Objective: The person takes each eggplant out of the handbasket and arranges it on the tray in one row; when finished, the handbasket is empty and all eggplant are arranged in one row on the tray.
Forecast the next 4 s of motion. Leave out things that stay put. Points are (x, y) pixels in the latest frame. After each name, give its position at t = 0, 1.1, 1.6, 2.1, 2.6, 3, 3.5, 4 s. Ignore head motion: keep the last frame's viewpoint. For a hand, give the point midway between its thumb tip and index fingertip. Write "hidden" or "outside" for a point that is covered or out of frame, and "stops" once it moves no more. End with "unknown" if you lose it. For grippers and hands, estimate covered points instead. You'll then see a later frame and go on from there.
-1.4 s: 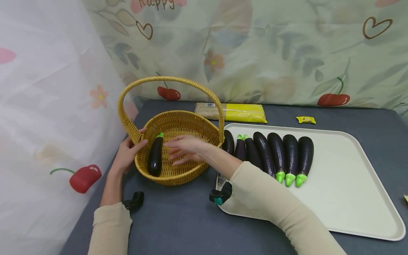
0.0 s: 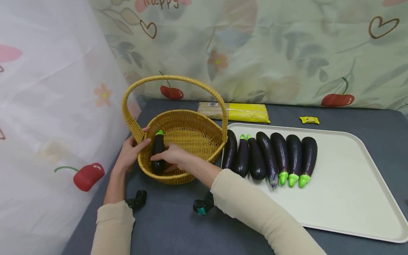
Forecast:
dark purple eggplant with green stem: (158, 152) (184, 157) (224, 170) (277, 166) (309, 155) (329, 155) (328, 159) (325, 159)
right hand: (157, 152) (191, 155) (229, 166) (280, 165) (314, 155) (332, 155) (332, 159) (325, 156)

